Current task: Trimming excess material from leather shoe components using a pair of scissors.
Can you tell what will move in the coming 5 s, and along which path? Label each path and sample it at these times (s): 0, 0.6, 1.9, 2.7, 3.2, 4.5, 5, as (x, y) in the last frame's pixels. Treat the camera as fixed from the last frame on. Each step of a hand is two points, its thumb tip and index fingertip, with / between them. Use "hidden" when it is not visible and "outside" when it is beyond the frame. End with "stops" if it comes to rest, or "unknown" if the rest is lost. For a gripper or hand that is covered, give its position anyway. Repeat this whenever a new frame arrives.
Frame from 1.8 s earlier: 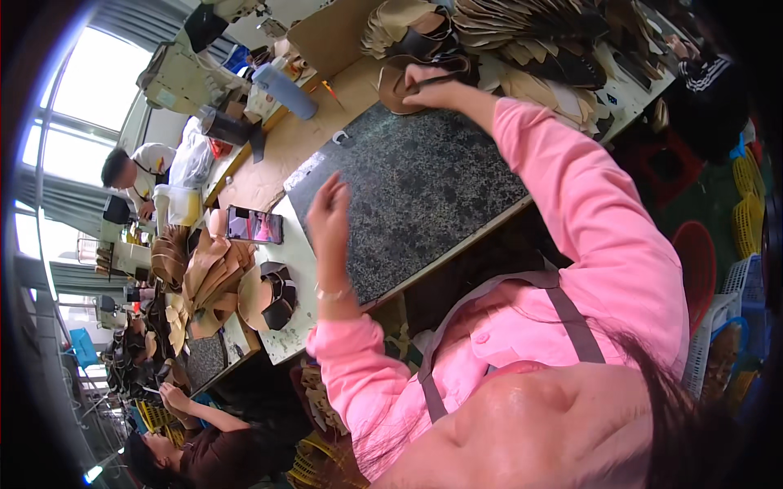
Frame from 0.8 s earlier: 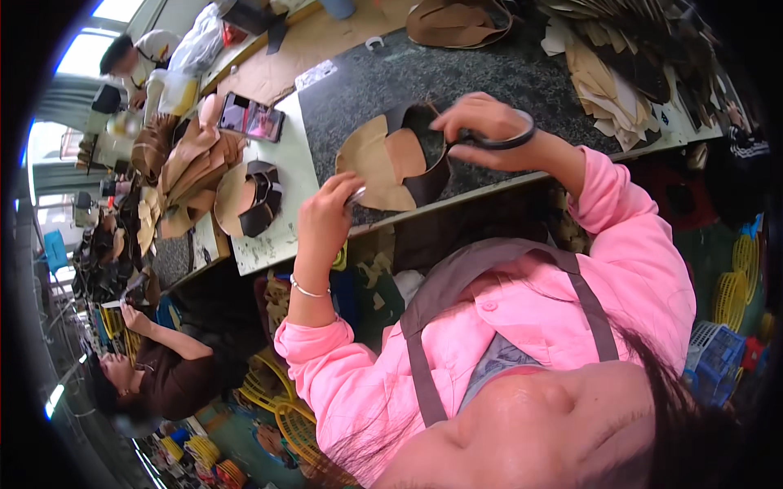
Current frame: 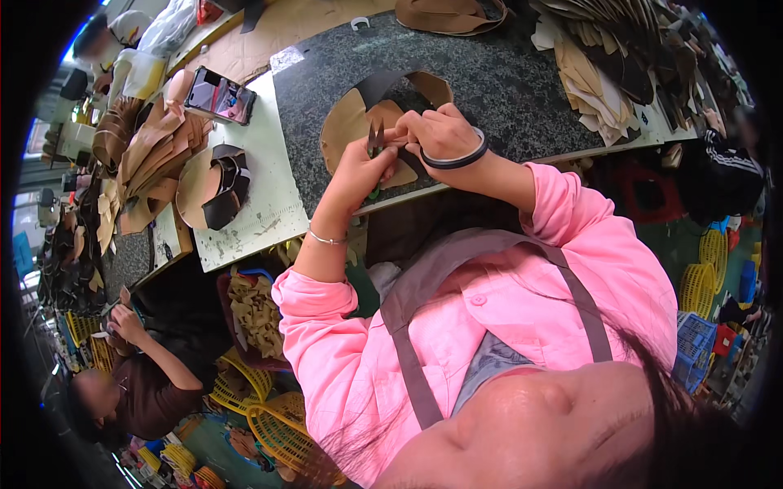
black-handled scissors: (448, 156) (487, 130) (438, 134) (446, 142) (427, 145) (434, 134) (432, 134)
green thread snips: (376, 139) (390, 149) (349, 163) (374, 196) (374, 205) hidden hidden
tan and black leather shoe upper: (379, 125) (389, 120) (369, 107) (375, 147) (372, 158) (376, 154) (364, 188)
left hand: (401, 148)/(408, 141) (403, 149)/(411, 138) (369, 153)/(369, 144) (388, 192)/(386, 179) (395, 197)/(392, 170) (375, 179)/(393, 150) (306, 168)/(304, 174)
right hand: (409, 144)/(403, 135) (440, 130)/(449, 123) (395, 134)/(395, 128) (406, 156)/(407, 148) (398, 159)/(401, 153) (401, 158)/(403, 151) (393, 156)/(395, 151)

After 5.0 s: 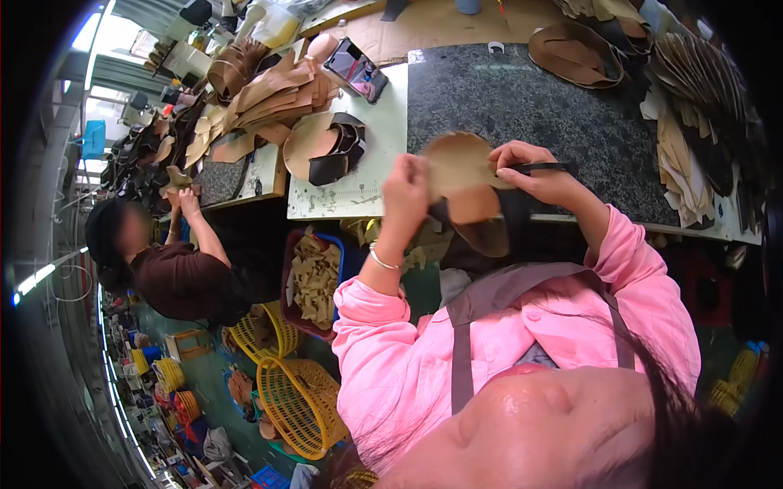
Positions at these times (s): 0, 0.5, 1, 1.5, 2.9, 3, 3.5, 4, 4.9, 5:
black-handled scissors: (538, 166) (596, 173) (591, 162) (617, 173) (601, 171) (594, 165) (557, 158) (556, 159) (528, 167) (526, 166)
green thread snips: hidden (294, 149) (496, 30) (423, 156) (490, 157) (493, 159) (480, 120) (473, 133) (460, 174) (472, 173)
tan and black leather shoe upper: (471, 192) (330, 135) (336, 141) stops
tan and black leather shoe upper: (575, 56) (575, 56) (563, 48) (509, 132) (516, 135) (520, 135) (517, 98) (511, 103) (509, 123) (508, 123)
left hand: (420, 158)/(416, 163) (296, 140)/(286, 134) (525, 41)/(504, 36) (423, 161)/(431, 153) (508, 168)/(511, 161) (510, 165)/(514, 158) (496, 125)/(504, 118) (501, 139)/(501, 134) (467, 174)/(471, 160) (467, 174)/(472, 160)
right hand: (501, 174)/(503, 170) (563, 157)/(566, 153) (567, 141)/(571, 139) (585, 142)/(589, 139) (567, 148)/(570, 144) (563, 141)/(565, 137) (524, 140)/(528, 136) (521, 139)/(523, 134) (489, 159)/(492, 151) (487, 164)/(488, 154)

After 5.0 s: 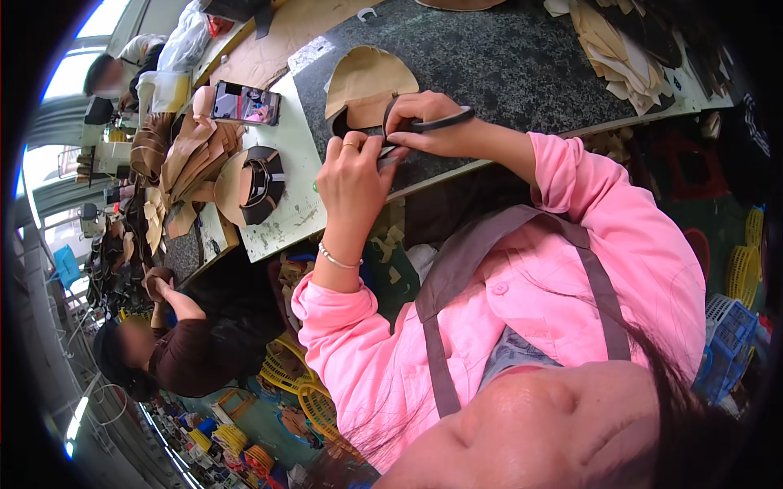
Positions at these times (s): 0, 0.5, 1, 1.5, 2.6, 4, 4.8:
black-handled scissors: (438, 122) (442, 121) (449, 134) (458, 129) (454, 95) (561, 81) (515, 139)
green thread snips: (385, 154) (383, 174) (387, 189) (413, 181) hidden (362, 103) (410, 124)
tan and black leather shoe upper: (369, 104) (376, 135) (387, 152) (391, 155) (255, 170) (250, 187) (250, 187)
tan and black leather shoe upper: (460, 4) (460, 4) (460, 4) (460, 4) (460, 4) (422, 56) (400, 105)
left hand: (382, 157)/(380, 141) (400, 170)/(395, 165) (413, 186)/(414, 167) (416, 190)/(411, 155) (221, 189)/(222, 197) (370, 103)/(367, 92) (434, 122)/(443, 124)
right hand: (397, 138)/(394, 128) (403, 140)/(404, 132) (417, 157)/(416, 148) (428, 158)/(431, 150) (415, 108)/(416, 107) (522, 57)/(525, 54) (466, 127)/(447, 119)

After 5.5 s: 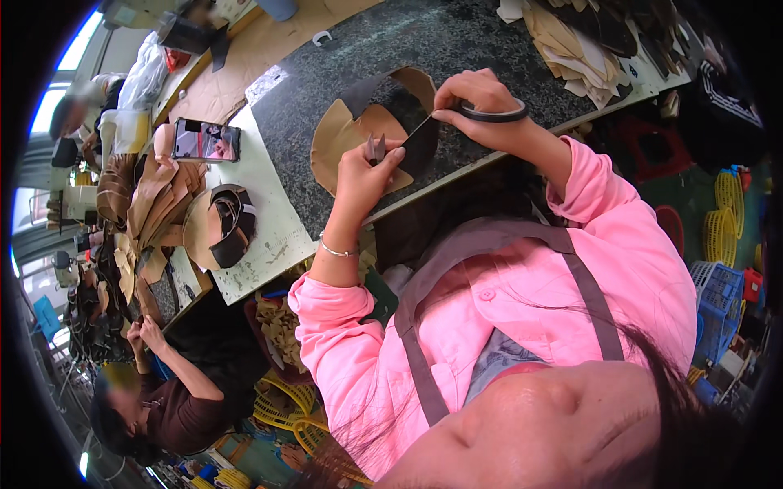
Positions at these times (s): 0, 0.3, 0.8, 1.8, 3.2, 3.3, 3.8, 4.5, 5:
black-handled scissors: (489, 115) (481, 110) (466, 127) (422, 138) (400, 150) (400, 158) (394, 147) (403, 131) (459, 95)
green thread snips: (376, 150) (366, 152) (364, 137) (338, 175) (356, 227) (357, 229) (357, 197) (258, 249) (217, 274)
tan and black leather shoe upper: (372, 131) (370, 128) (350, 108) (325, 126) (333, 184) (334, 186) (335, 188) (310, 190) (224, 223)
left hand: (402, 151)/(402, 145) (390, 151)/(391, 140) (381, 128)/(380, 118) (358, 165)/(354, 153) (368, 217)/(363, 202) (371, 218)/(364, 199) (351, 213)/(345, 176) (256, 201)/(265, 201) (219, 267)/(202, 276)
right hand: (438, 117)/(438, 106) (432, 120)/(433, 111) (417, 124)/(422, 116) (375, 149)/(377, 142) (371, 186)/(370, 176) (369, 186)/(368, 177) (370, 181)/(372, 173) (373, 160)/(372, 153) (422, 110)/(424, 104)

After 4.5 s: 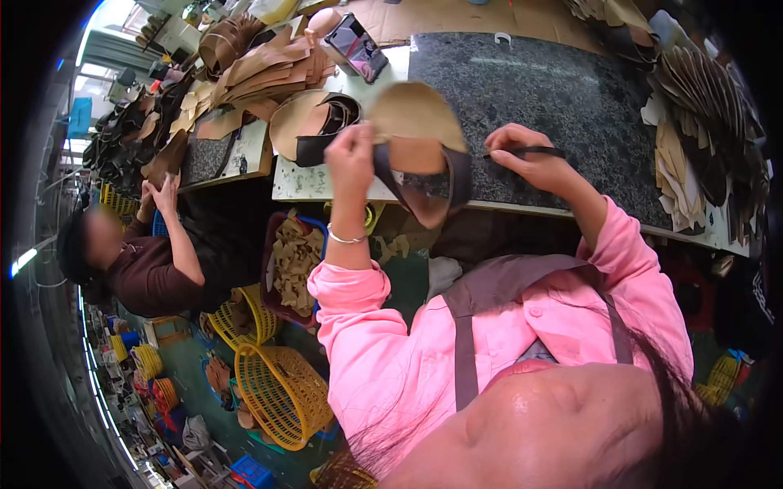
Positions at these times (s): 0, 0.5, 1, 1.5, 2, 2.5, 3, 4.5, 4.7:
black-handled scissors: (531, 150) (586, 151) (621, 69) (561, 96) (560, 84) (526, 50) outside (224, 44) (224, 43)
green thread snips: (343, 167) (282, 167) (448, 142) (461, 142) (464, 139) (427, 140) hidden (228, 154) (229, 158)
tan and black leather shoe upper: (417, 149) (317, 130) stops
bunch of brown leather shoe uppers: hidden hidden hidden hidden hidden hidden (180, 20) (209, 47) (220, 43)
left hand: (370, 126)/(375, 132) (289, 162)/(267, 160) (453, 138)/(456, 123) (463, 138)/(465, 120) (463, 139)/(465, 120) (429, 131)/(433, 118) (222, 126)/(228, 122) (228, 159)/(223, 141) (229, 162)/(225, 145)
right hand: (494, 157)/(495, 152) (553, 145)/(557, 141) (600, 52)/(603, 50) (532, 74)/(534, 67) (534, 65)/(535, 61) (497, 37)/(500, 34) (369, 2)/outside (214, 45)/(211, 39) (214, 44)/(212, 39)

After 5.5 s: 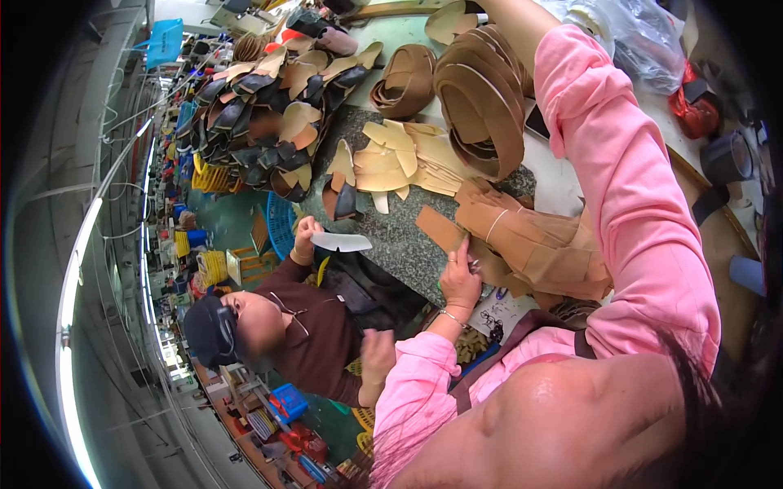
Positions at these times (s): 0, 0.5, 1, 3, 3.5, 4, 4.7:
green thread snips: (472, 265) (477, 273) (480, 267) hidden hidden outside hidden
bunch of brown leather shoe uppers: (453, 22) hidden hidden (734, 345) stops
right hand: outside outside outside (698, 440)/(706, 435) outside outside (650, 377)/(651, 378)

